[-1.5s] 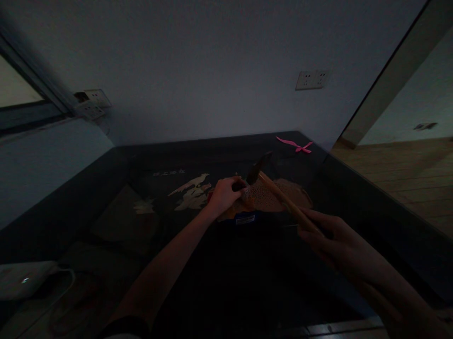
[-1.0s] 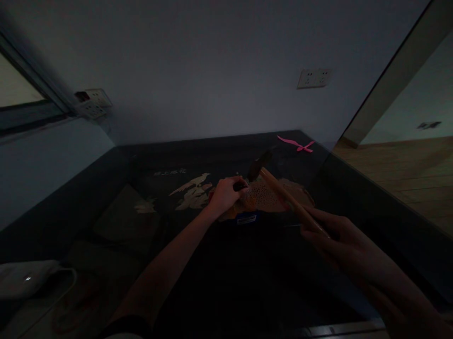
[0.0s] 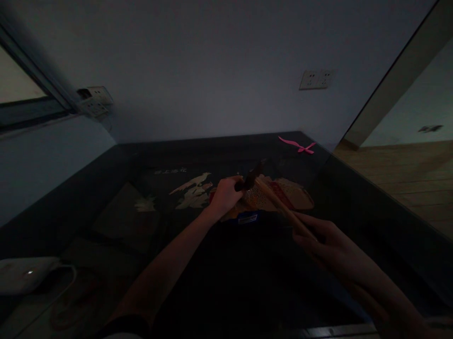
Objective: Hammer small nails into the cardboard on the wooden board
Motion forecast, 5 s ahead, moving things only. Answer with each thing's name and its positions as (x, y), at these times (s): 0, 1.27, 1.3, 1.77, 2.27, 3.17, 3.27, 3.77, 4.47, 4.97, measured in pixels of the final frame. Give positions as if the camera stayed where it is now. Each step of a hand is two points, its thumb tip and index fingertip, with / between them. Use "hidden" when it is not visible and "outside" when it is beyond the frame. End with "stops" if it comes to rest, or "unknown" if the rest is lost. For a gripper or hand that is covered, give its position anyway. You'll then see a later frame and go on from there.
wooden-handled claw hammer: (282, 206) (293, 197) (293, 197) (294, 197) (294, 197) (294, 191) (288, 200) (288, 204) stops
small metal nail: hidden hidden hidden hidden (252, 181) (250, 188) stops
left hand: (245, 190)/(247, 188) (251, 239)/(253, 242) (251, 239)/(253, 242) (268, 242)/(275, 243) (250, 183)/(252, 182) (249, 188)/(250, 187) stops
right hand: (292, 235)/(283, 214) (298, 225)/(290, 211) (297, 225)/(290, 211) (297, 222)/(288, 206) (295, 220)/(288, 207) (306, 228)/(293, 202) (300, 229)/(288, 207) (299, 232)/(290, 210) (300, 232)/(288, 210) (298, 233)/(286, 212)

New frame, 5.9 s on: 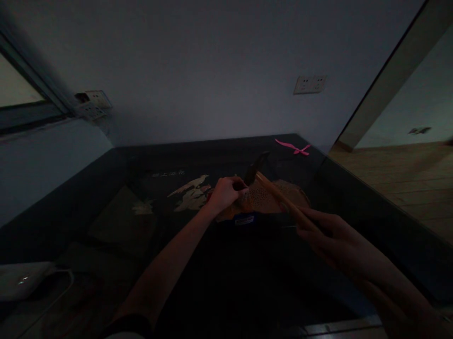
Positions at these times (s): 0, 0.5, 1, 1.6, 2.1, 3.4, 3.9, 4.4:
wooden-handled claw hammer: (285, 200) (291, 195) (271, 205) (267, 201) (278, 199) (288, 197) (282, 200) (286, 196)
left hand: (246, 191)/(247, 189) (235, 194)/(239, 181) (228, 193)/(231, 190) (230, 193)/(231, 191) (230, 193)/(231, 192) (234, 195)/(235, 189) (247, 191)/(245, 189) (247, 191)/(245, 190)
right hand: (293, 230)/(285, 211) (296, 226)/(286, 204) (276, 229)/(267, 211) (273, 229)/(263, 212) (286, 230)/(275, 207) (297, 224)/(282, 204) stops

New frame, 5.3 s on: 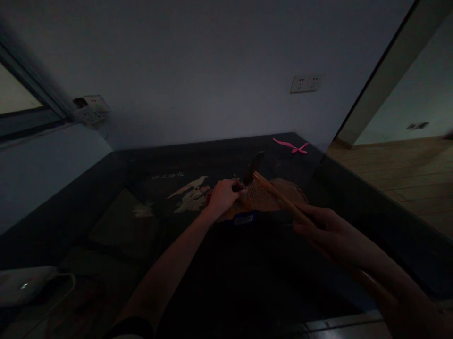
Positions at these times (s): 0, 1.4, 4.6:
wooden-handled claw hammer: (283, 199) (376, 253) (282, 206)
brown and red cardboard-covered board: (260, 198) (263, 195) (294, 170)
left hand: (245, 192)/(244, 189) (235, 215)/(228, 190) (263, 290)/(268, 294)
right hand: (291, 227)/(281, 209) (371, 276)/(360, 260) (285, 208)/(280, 204)

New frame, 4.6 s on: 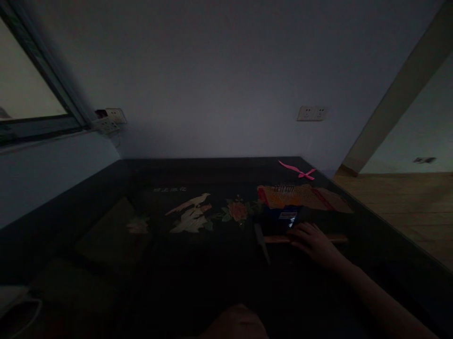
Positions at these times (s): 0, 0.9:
wooden-handled claw hammer: (290, 239) (298, 244)
left hand: outside outside/(257, 320)
right hand: (293, 241)/(287, 234) (236, 313)/(221, 288)

